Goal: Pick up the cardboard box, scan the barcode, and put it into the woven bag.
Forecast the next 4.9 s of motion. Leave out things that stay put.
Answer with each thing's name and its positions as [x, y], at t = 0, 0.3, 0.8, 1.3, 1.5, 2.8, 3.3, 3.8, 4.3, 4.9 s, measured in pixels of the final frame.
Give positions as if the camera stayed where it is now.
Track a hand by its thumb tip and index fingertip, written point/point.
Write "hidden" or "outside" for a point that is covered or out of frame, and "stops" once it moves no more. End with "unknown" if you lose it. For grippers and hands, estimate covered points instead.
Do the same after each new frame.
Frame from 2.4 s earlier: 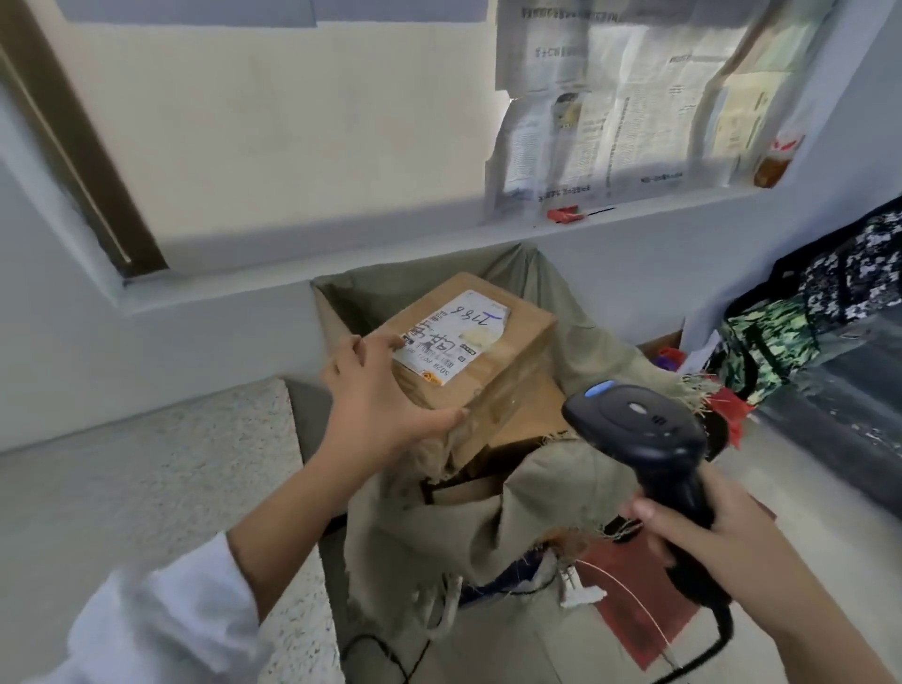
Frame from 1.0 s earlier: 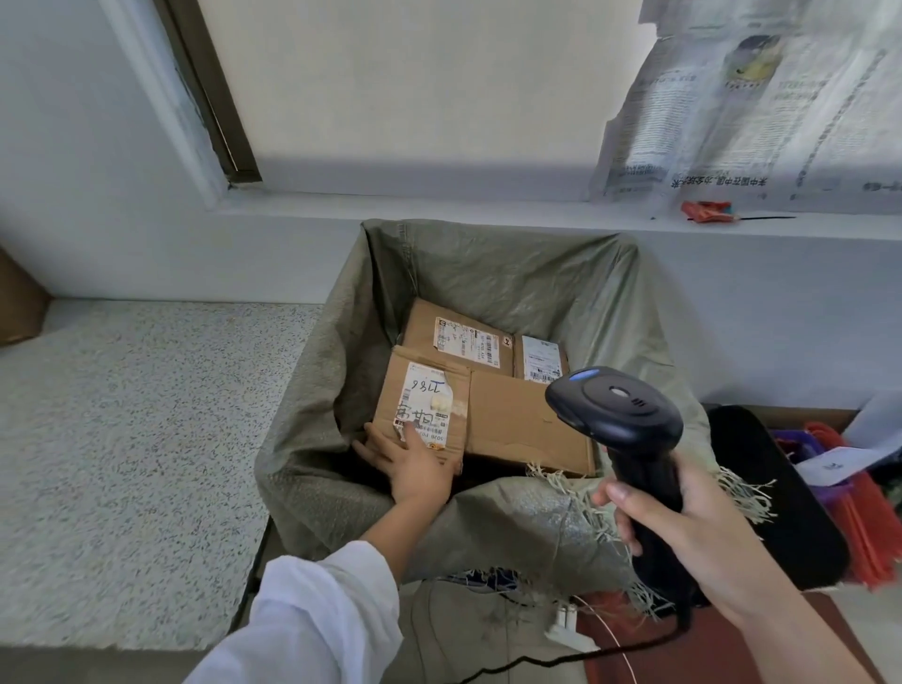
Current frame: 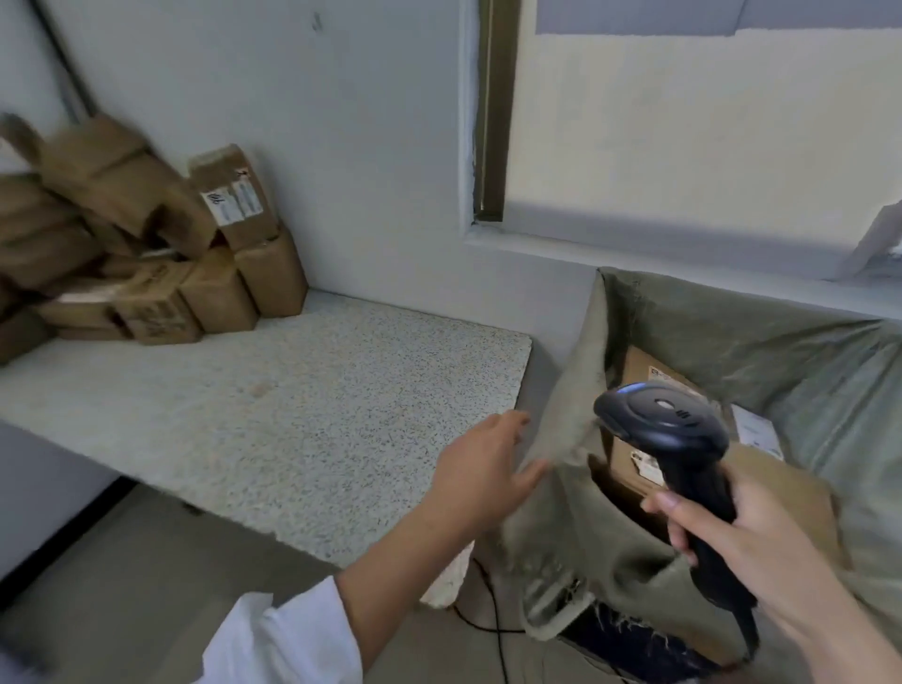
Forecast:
black barcode scanner: [685, 458] [434, 418] [208, 349] [153, 275] [104, 266] [26, 255] [52, 265] [101, 287] [123, 293] [142, 302]
cardboard box with orange tape: hidden outside outside outside outside outside outside [128, 351] [155, 366] [155, 359]
left hand: [552, 447]/[532, 404] [294, 453]/[285, 412] [32, 455]/[25, 426] [23, 345]/[21, 330] outside outside outside [98, 380]/[111, 355] [122, 365]/[133, 358] [136, 382]/[148, 354]
right hand: [645, 500]/[655, 497] [406, 458]/[419, 455] [186, 385]/[194, 383] [137, 300]/[141, 302] [87, 291]/[93, 291] [7, 275]/[13, 275] [29, 283]/[41, 287] [79, 305]/[89, 306] [101, 311]/[111, 311] [119, 321]/[131, 319]

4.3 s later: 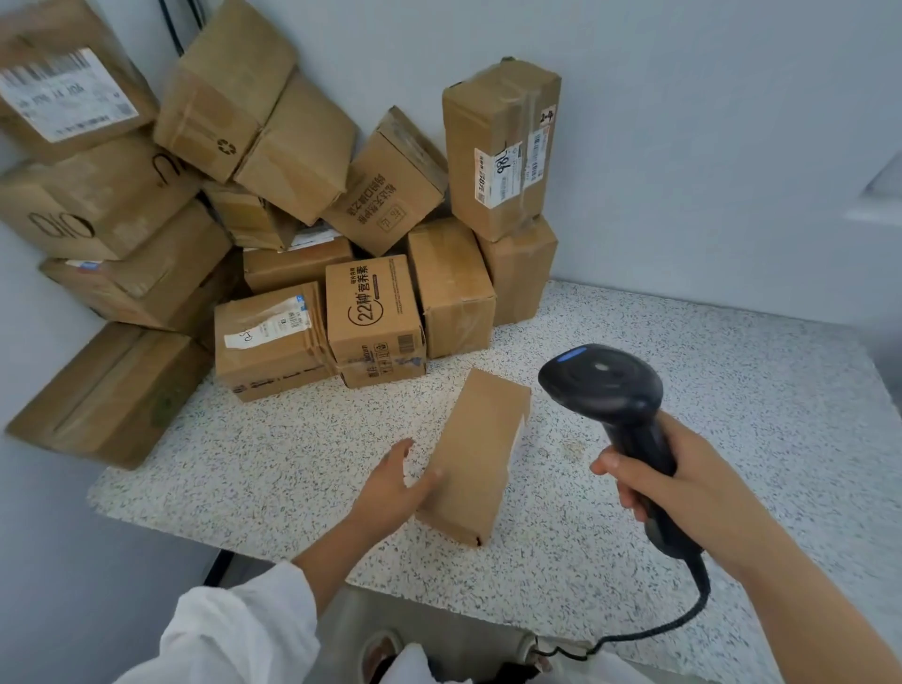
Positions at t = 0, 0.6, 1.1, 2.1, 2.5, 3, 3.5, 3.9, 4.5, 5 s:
black barcode scanner: [624, 416] [681, 435] [662, 456] [619, 479] [619, 479] [673, 479] [890, 643] outside hidden hidden
cardboard box with orange tape: [475, 454] [477, 444] [445, 423] [435, 422] [436, 422] [455, 426] [595, 454] [863, 581] outside outside
left hand: [442, 466]/[413, 436] [473, 489]/[448, 433] [452, 484]/[384, 419] [442, 494]/[375, 425] [442, 492]/[374, 424] [453, 494]/[399, 429] [547, 526]/[523, 411] [732, 610]/[747, 477] outside outside
right hand: [591, 454]/[598, 448] [650, 475]/[652, 463] [633, 499]/[635, 483] [602, 528]/[610, 506] [602, 528]/[606, 501] [648, 524]/[659, 502] [807, 659]/[838, 658] outside unknown

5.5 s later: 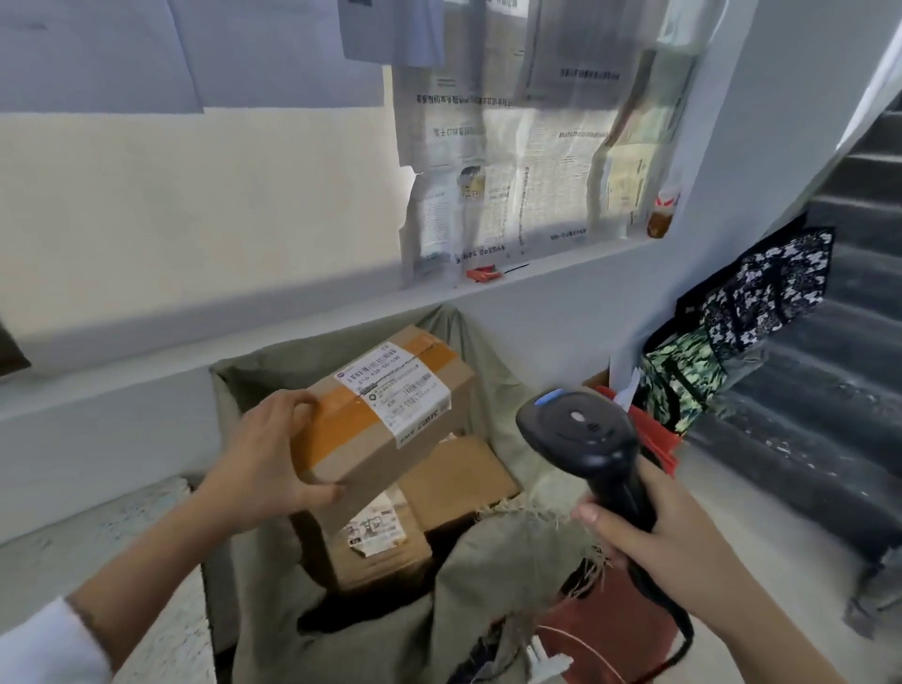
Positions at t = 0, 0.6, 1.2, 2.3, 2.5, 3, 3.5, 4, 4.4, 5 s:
black barcode scanner: [606, 465] [582, 363] [542, 347] [519, 427] [446, 487] outside hidden hidden hidden hidden
cardboard box with orange tape: [383, 420] [401, 394] [409, 381] [449, 408] [449, 408] hidden hidden hidden hidden hidden
left hand: [356, 491]/[325, 395] [378, 423]/[374, 381] [384, 407]/[384, 386] [338, 530]/[323, 518] [241, 645]/[219, 625] unknown
right hand: [571, 507]/[581, 494] [563, 394]/[570, 389] [527, 372]/[529, 367] [515, 473]/[513, 462] [446, 543]/[447, 528] outside unknown

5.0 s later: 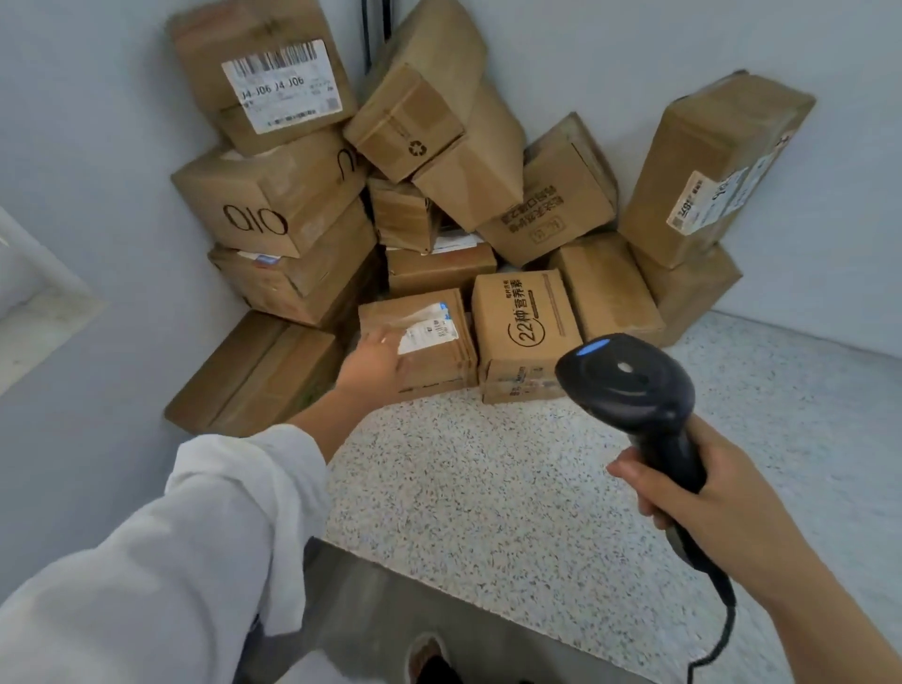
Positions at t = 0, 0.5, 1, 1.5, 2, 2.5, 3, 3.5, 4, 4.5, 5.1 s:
black barcode scanner: [651, 420] [647, 393] [652, 396] [593, 435] [609, 506] [619, 565] [644, 581] [650, 588] [682, 586] [879, 664] hidden
flat cardboard box with white and blue label: [417, 343] [417, 342] [420, 343] [429, 419] [459, 505] [465, 503] [465, 506] [467, 506] [463, 505] [488, 522] outside
left hand: [404, 351]/[400, 326] [411, 334]/[402, 321] [421, 341]/[392, 298] [425, 424]/[395, 371] [436, 504]/[454, 429] [415, 548]/[409, 451] [412, 546]/[410, 453] [417, 552]/[413, 448] [390, 543]/[466, 436] [438, 571]/[486, 455] outside
right hand: [611, 462]/[621, 452] [608, 426]/[618, 420] [613, 435]/[627, 429] [563, 472]/[576, 463] [593, 560]/[599, 539] [626, 627]/[623, 597] [652, 645]/[645, 613] [656, 648]/[649, 615] [683, 654]/[684, 621] outside unknown

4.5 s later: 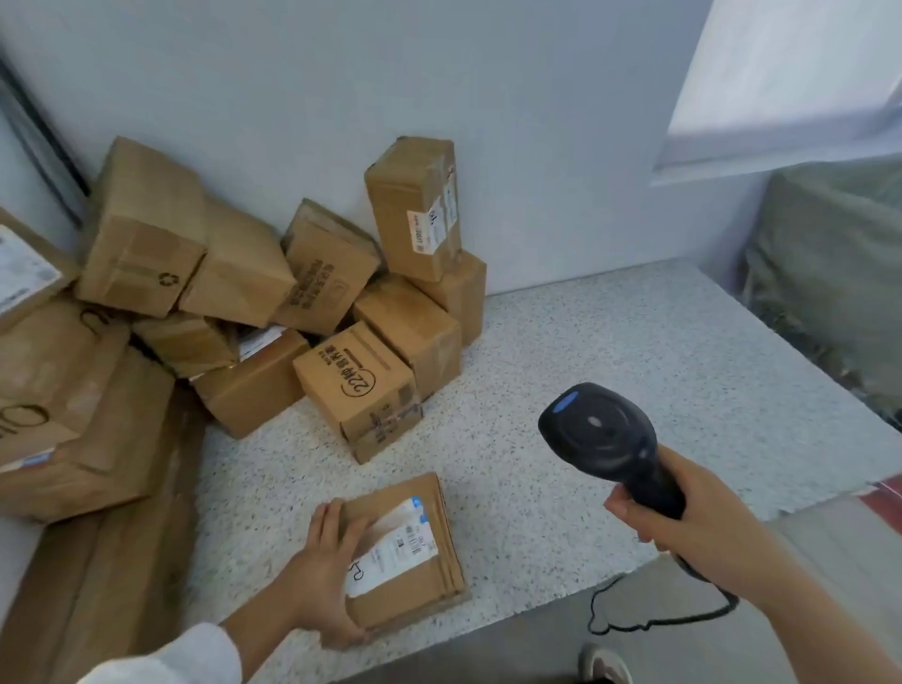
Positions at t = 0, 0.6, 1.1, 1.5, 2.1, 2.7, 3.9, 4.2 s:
black barcode scanner: [624, 456] outside outside outside outside outside outside outside
flat cardboard box with white and blue label: [395, 554] outside outside outside outside outside outside outside
left hand: [381, 634]/[374, 503] [826, 440]/[771, 297] outside outside outside outside outside outside
right hand: [605, 503]/[618, 494] outside outside outside outside outside outside outside

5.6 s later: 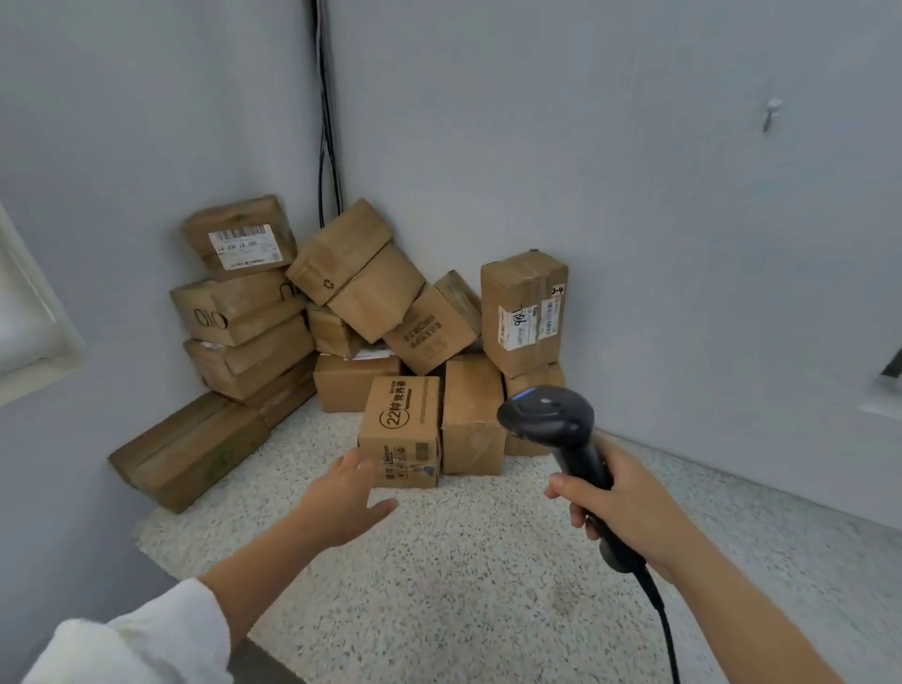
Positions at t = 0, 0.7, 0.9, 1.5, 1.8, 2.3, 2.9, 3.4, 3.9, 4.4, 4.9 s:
black barcode scanner: [568, 446] [469, 429] [463, 432] [459, 446] [480, 459] [449, 448] [431, 457] [424, 474] [421, 485] [408, 500] [380, 526]
cardboard box printed with a circled 22: [400, 429] [396, 420] [395, 420] [385, 414] [384, 404] [375, 419] [344, 429] [332, 459] [330, 456] [341, 469] [355, 489]
left hand: [400, 493]/[385, 448] [382, 447]/[393, 399] [395, 444]/[396, 404] [383, 426]/[389, 405] [439, 415]/[403, 377] [383, 433]/[372, 399] [376, 482]/[370, 410] [362, 500]/[359, 434] [340, 576]/[349, 577] [360, 480]/[359, 436] [372, 521]/[362, 469]
right hand: [547, 479]/[551, 460] [435, 450]/[447, 449] [433, 455]/[441, 455] [427, 469]/[434, 471] [443, 485]/[450, 481] [417, 471]/[425, 470] [398, 479]/[406, 480] [391, 494]/[398, 495] [386, 505]/[395, 504] [372, 526]/[387, 518] [348, 562]/[365, 548]

